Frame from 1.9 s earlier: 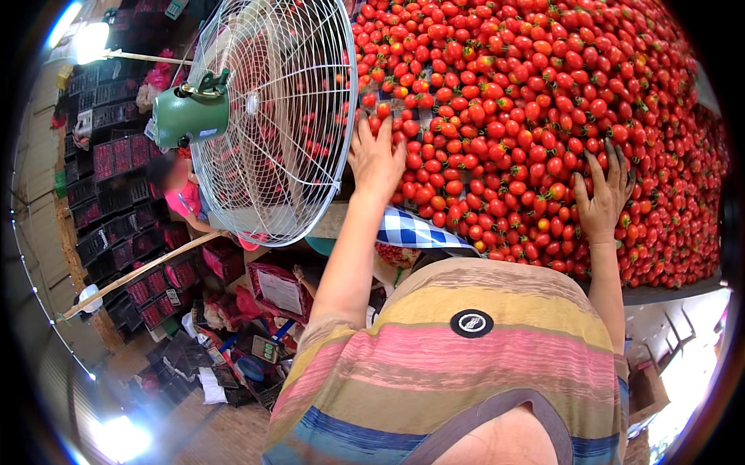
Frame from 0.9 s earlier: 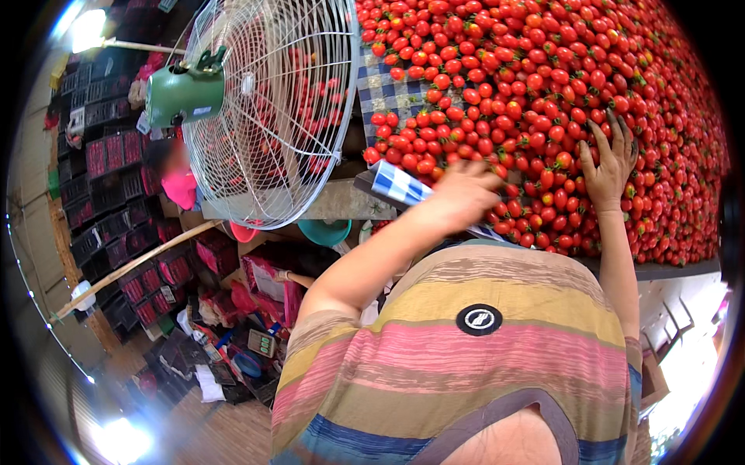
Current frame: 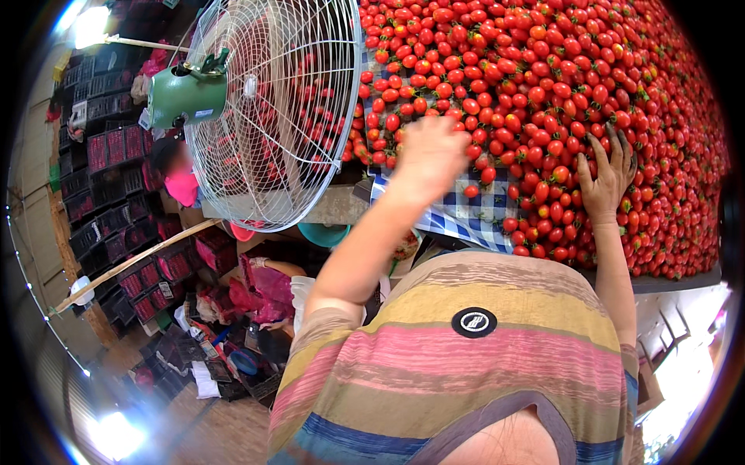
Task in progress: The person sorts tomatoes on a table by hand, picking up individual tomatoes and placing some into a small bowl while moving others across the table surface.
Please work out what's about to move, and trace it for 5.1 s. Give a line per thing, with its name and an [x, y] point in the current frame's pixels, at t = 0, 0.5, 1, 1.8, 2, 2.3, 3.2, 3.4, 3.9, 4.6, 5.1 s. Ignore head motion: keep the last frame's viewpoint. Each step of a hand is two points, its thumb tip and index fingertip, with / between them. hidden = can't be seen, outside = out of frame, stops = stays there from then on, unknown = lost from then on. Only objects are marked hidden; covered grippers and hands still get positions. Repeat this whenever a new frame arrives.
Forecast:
left hand: [461, 164]/[460, 146] [403, 142]/[394, 128] [425, 180]/[416, 162] [407, 13]/[393, 9] [403, 11]/[389, 7] [433, 11]/[427, 6] [451, 128]/[459, 125] [459, 155]/[461, 149] [445, 127]/[437, 91] [424, 151]/[422, 138] [432, 125]/[424, 103]
right hand: [581, 155]/[589, 133] [560, 128]/[556, 104] [435, 78]/[422, 49] [487, 4]/outside [480, 22]/[472, 2] [472, 29]/[459, 5] [398, 58]/[386, 42] [451, 128]/[434, 100] [625, 207]/[614, 195] [648, 306]/[656, 300] [612, 161]/[613, 142]

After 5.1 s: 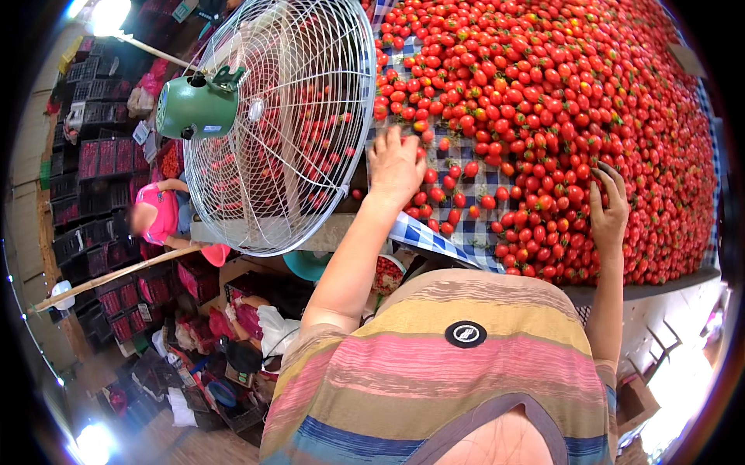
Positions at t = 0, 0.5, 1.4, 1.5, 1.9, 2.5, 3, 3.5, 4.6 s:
left hand: [430, 158]/[424, 137] [446, 115]/[437, 100] [450, 196]/[450, 174] [435, 212]/[440, 189] [477, 239]/[486, 222] [512, 168]/[509, 133] [398, 189]/[386, 164] [466, 226]/[470, 203] [433, 92]/[421, 73]
right hand: [593, 181]/[594, 165] [514, 151]/[507, 124] [577, 186]/[585, 159] [578, 187]/[586, 158] [576, 183]/[583, 154] [540, 180]/[543, 153] [485, 119]/[482, 96] [454, 153]/[442, 134] [581, 194]/[592, 169]

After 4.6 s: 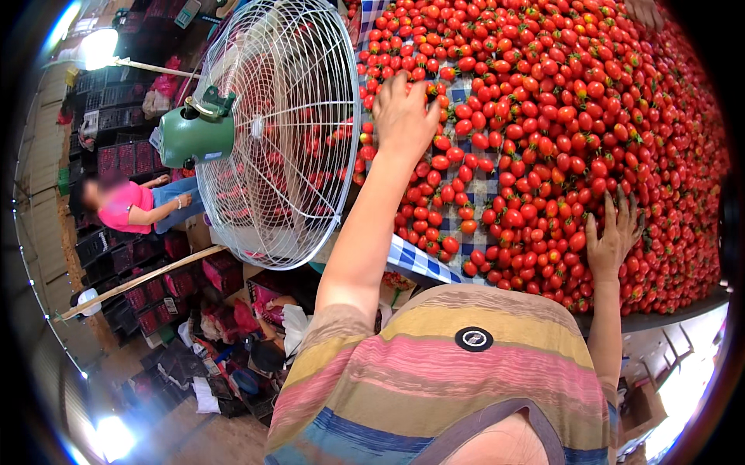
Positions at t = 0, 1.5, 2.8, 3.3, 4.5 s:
left hand: [433, 105]/[420, 85] [429, 230]/[421, 213] [521, 230]/[526, 199] [478, 246]/[494, 222] [523, 232]/[522, 226]
right hand: [594, 217]/[607, 192] [419, 55]/[416, 43] [570, 249]/[558, 231] [616, 341]/[618, 335] [533, 302]/[542, 257]

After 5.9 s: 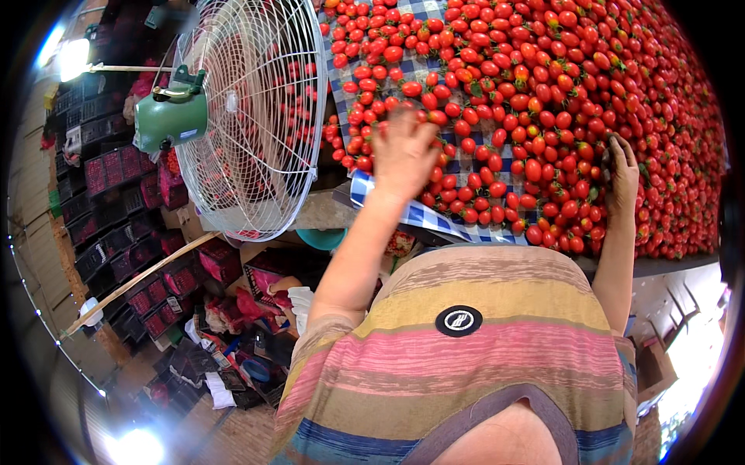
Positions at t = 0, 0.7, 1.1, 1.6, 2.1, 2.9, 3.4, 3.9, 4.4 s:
small pale green tomato: hidden [592, 192] [592, 192] [592, 192] [592, 192] [592, 192] [595, 199] [617, 240] [633, 278]
handful of red and orange tomatoes: hidden hidden hidden [533, 128] [595, 220] [626, 299] hidden hidden hidden
left hand: [436, 150]/[431, 129] [400, 163]/[405, 150] [465, 86]/[465, 71] [477, 56]/[469, 48] [386, 10]/[372, 1] [383, 155]/[376, 138] [546, 244]/[565, 236] [511, 170]/[520, 151] [465, 147]/[471, 128]
right hand: [612, 141]/[606, 133] [604, 152]/[600, 144] [515, 133]/[523, 128] [528, 103]/[517, 109] [492, 97]/[492, 76] [637, 300]/[634, 289] [597, 193]/[604, 178] [582, 200]/[589, 191] [632, 280]/[638, 274]

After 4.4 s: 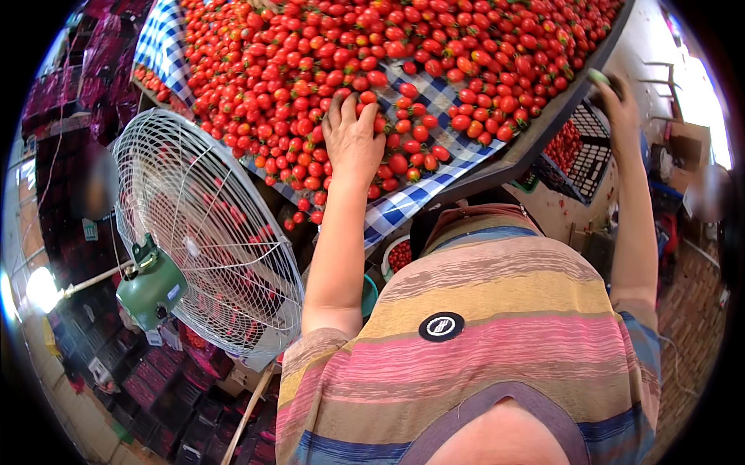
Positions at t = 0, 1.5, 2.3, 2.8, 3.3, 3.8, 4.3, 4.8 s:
left hand: [382, 122]/[372, 103] [429, 121]/[409, 110] [334, 188]/[318, 184] [225, 32]/[203, 46] [266, 73]/[248, 78] [322, 161]/[301, 151] [334, 106]/[322, 104] [287, 102]/[273, 104]
right hand: [599, 80]/[599, 74] [428, 93]/[412, 109] [422, 104]/[411, 108] [562, 22]/[552, 27] [615, 75]/[627, 73] [432, 184]/[417, 162] [388, 140]/[368, 135] [279, 52]/[267, 35]

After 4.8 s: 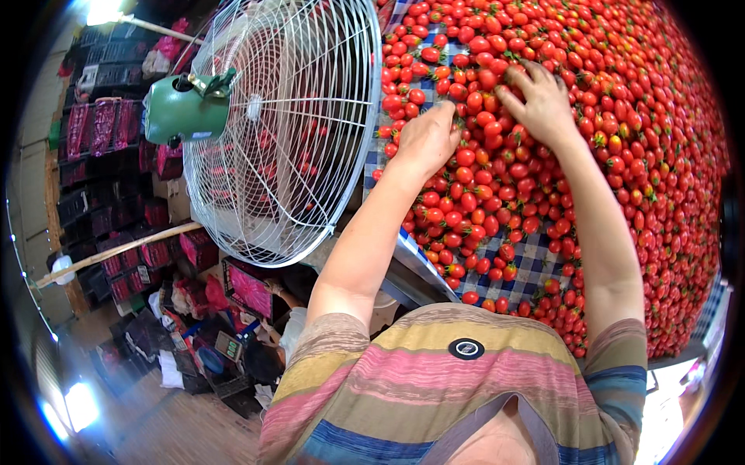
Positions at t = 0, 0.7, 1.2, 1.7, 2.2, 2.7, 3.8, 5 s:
red-orange cherry tomato: hidden [441, 269] [444, 263] [571, 263] [575, 264] hidden hidden hidden
left hand: [457, 132]/[447, 117] [442, 275]/[437, 256] [445, 270]/[442, 254] [490, 245]/[494, 209] [464, 273]/[477, 257] [438, 144]/[425, 133] [449, 258]/[454, 244] [451, 137]/[443, 116]
right hand: [502, 92]/[512, 66] [390, 108]/[387, 84] [442, 174]/[442, 146] [577, 260]/[575, 237] [575, 265]/[576, 243] [542, 260]/[533, 243] [521, 269]/[512, 262] [635, 375]/[640, 375]

